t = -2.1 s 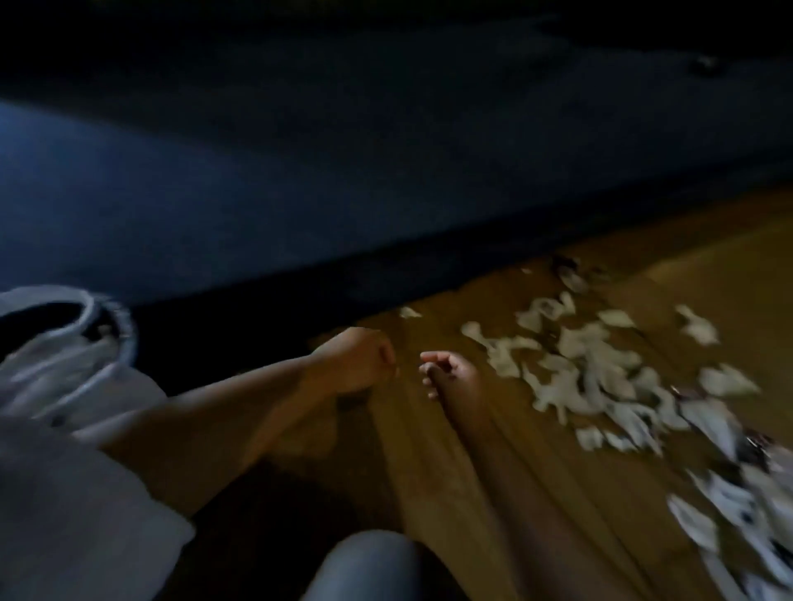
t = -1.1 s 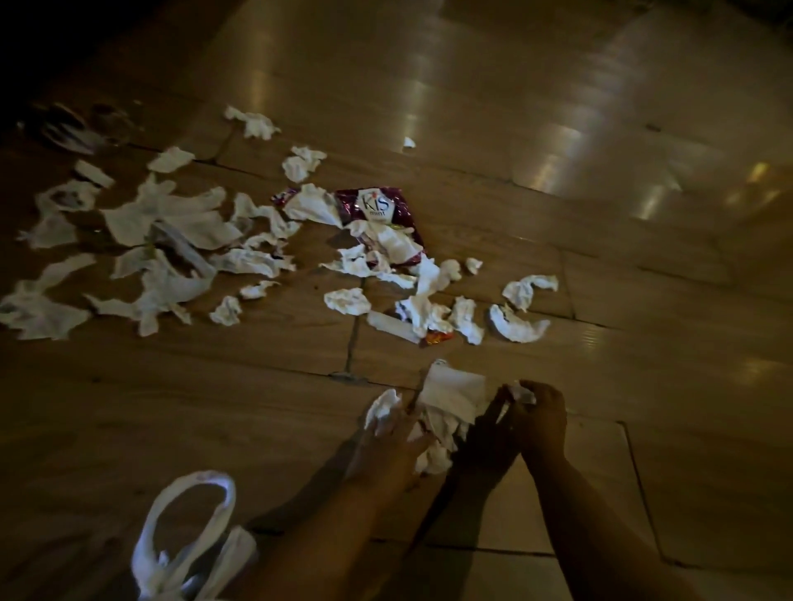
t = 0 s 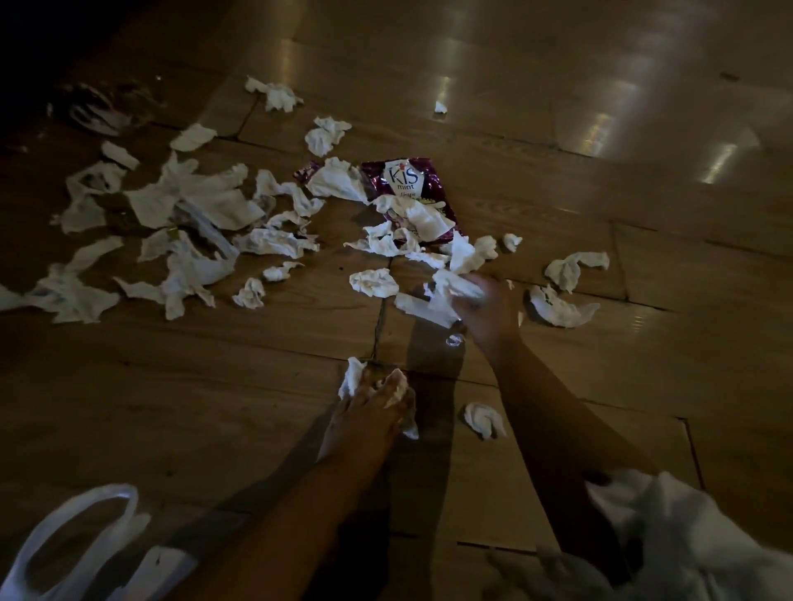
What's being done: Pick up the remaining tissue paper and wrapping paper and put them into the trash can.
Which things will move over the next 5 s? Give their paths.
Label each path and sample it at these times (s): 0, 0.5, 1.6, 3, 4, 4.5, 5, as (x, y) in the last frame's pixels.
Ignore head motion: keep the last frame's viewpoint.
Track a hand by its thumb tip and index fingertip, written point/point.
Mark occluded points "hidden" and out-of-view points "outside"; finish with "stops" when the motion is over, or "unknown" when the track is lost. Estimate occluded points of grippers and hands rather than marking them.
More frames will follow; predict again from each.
crumpled white tissue wad: (387, 390) (378, 431) hidden hidden hidden hidden hidden
bunch of white tissues: (449, 295) (415, 313) hidden hidden hidden hidden hidden
bunch of twisted tissue scraps: (561, 310) (561, 310) (561, 310) (561, 310) (561, 310) (565, 307) (532, 300)
left hand: (396, 432)/(403, 378) (387, 433)/(389, 414) unknown
right hand: (446, 296)/(461, 273) (412, 349)/(408, 326) unknown

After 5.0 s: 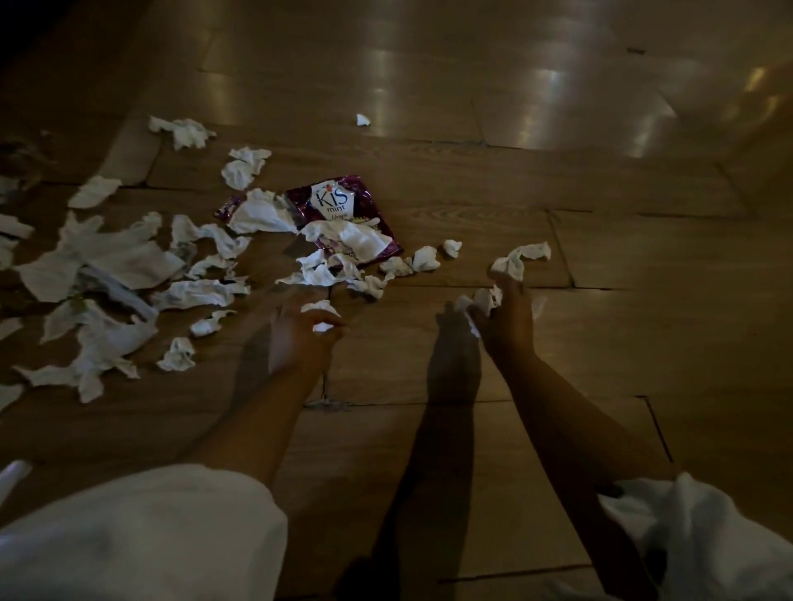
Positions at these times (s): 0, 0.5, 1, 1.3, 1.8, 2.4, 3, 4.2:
purple KIS mint bag: (341, 214) (341, 214) (341, 214) (341, 214) (347, 247) (307, 287) (307, 287) hidden
bunch of twisted tissue scraps: (481, 304) (479, 283) (443, 304) (433, 325) (410, 262) (392, 267) hidden hidden
small crumpled tissue: (320, 316) (332, 342) (333, 331) (324, 253) (326, 319) (230, 332) outside hidden
left hand: (348, 328)/(349, 323) (339, 343)/(338, 338) (340, 329)/(328, 321) (350, 254)/(345, 248) (341, 310)/(326, 311) (253, 323)/(251, 317) unknown
right hand: (471, 304)/(489, 275) (480, 284)/(492, 274) (437, 333)/(439, 317) (433, 348)/(434, 316) (401, 273)/(411, 263) (399, 282)/(401, 274) outside unknown

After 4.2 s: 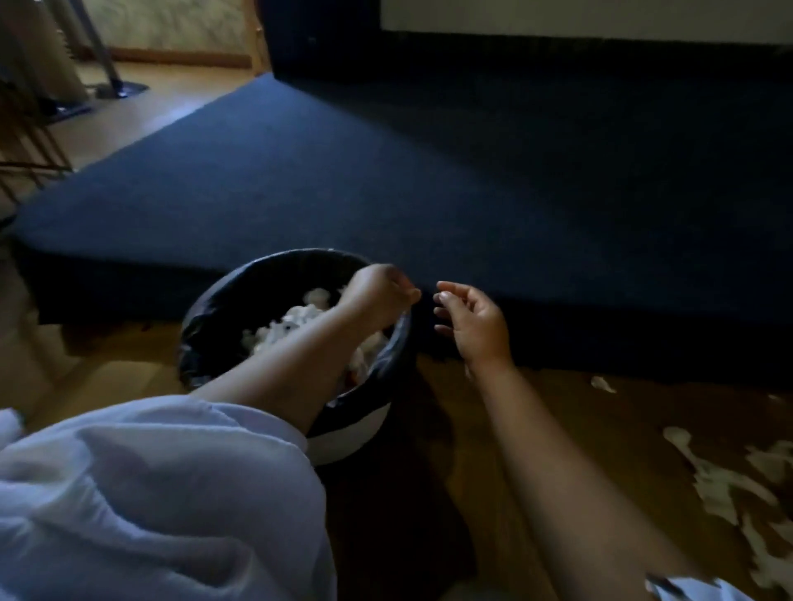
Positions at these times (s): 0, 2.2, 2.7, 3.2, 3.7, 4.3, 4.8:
purple KIS mint bag: hidden outside outside outside (694, 571) (591, 454) (292, 321)
crumpled tissue strip: outside outside outside outside outside (643, 481) (388, 304)
left hand: (420, 290)/(417, 299) outside outside outside/(732, 585) (686, 579)/(677, 568) (588, 448)/(567, 439) (303, 345)/(294, 348)

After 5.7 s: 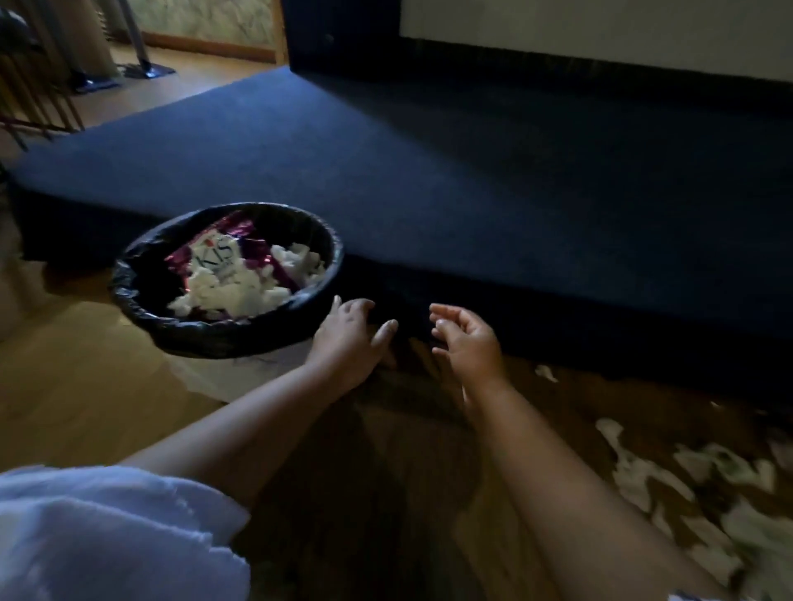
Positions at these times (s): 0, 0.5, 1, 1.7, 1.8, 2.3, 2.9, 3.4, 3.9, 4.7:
large bunch of torn tissues: (758, 539) (758, 539) (758, 539) (765, 559) (751, 554) (781, 586) (768, 573) (756, 562) (757, 584) (523, 400)
left hand: (395, 318)/(371, 300) (604, 445)/(573, 436) (657, 473)/(627, 461) (747, 596)/(706, 524) outside/(711, 549) outside/(717, 577) outside/(725, 578) (743, 547)/(733, 526) (744, 579)/(749, 568) (501, 396)/(498, 385)
right hand: (441, 318)/(430, 305) (600, 442)/(591, 431) (709, 518)/(694, 514) outside (764, 575)/(779, 553) outside outside outside outside (588, 436)/(583, 426)

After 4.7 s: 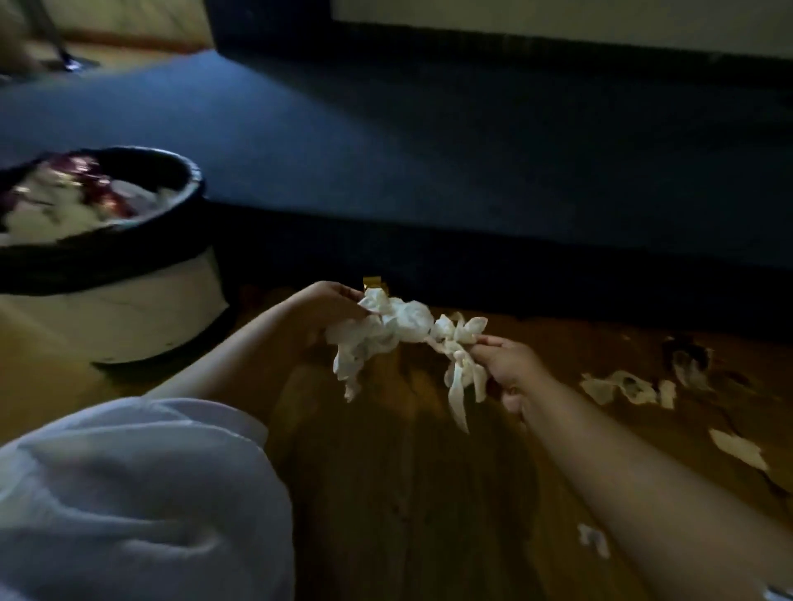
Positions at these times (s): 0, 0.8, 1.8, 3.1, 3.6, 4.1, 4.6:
large bunch of torn tissues: (406, 328) (73, 187) hidden hidden hidden hidden hidden
left hand: (368, 317)/(371, 310) (60, 164)/(48, 171) (499, 379)/(499, 367) (603, 481)/(595, 462) (608, 494)/(614, 491) (725, 556)/(715, 541) (746, 520)/(737, 505)
right hand: (457, 349)/(458, 343) (133, 156)/(109, 154) (559, 393)/(544, 386) outside outside unknown

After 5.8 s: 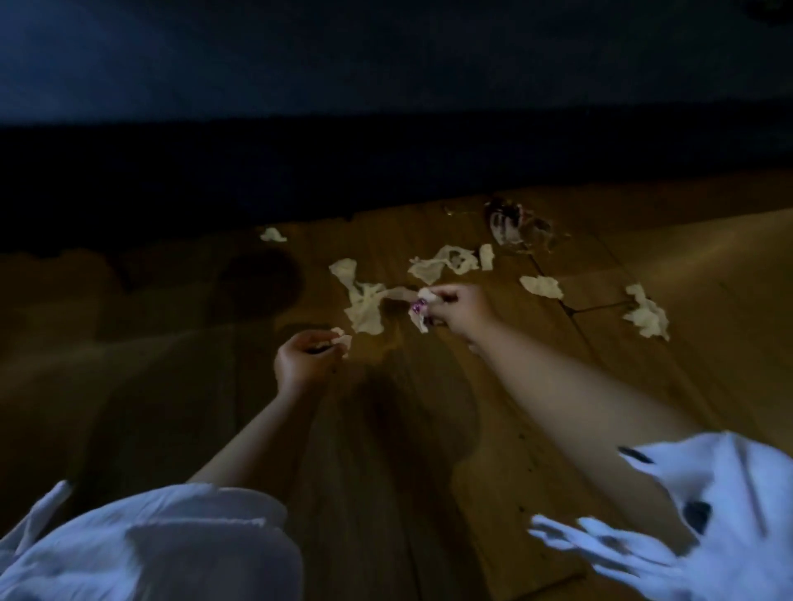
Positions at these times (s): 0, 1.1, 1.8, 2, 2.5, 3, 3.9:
crumpled white tissue clump: (424, 309) (336, 276) (225, 280) (59, 204) outside hidden hidden
small white tissue ball: (341, 341) (282, 345) (184, 272) (10, 210) outside hidden hidden
long forked tissue piece: (364, 301) (343, 272) (247, 275) (104, 205) outside hidden hidden
left hand: (340, 350)/(334, 336) (281, 357)/(268, 340) (175, 279)/(179, 267) (4, 220)/(5, 206) outside outside (312, 245)/(296, 226)
right hand: (424, 311)/(427, 291) (338, 278)/(344, 261) (229, 287)/(237, 274) (64, 204)/(83, 195) outside outside (413, 259)/(405, 258)

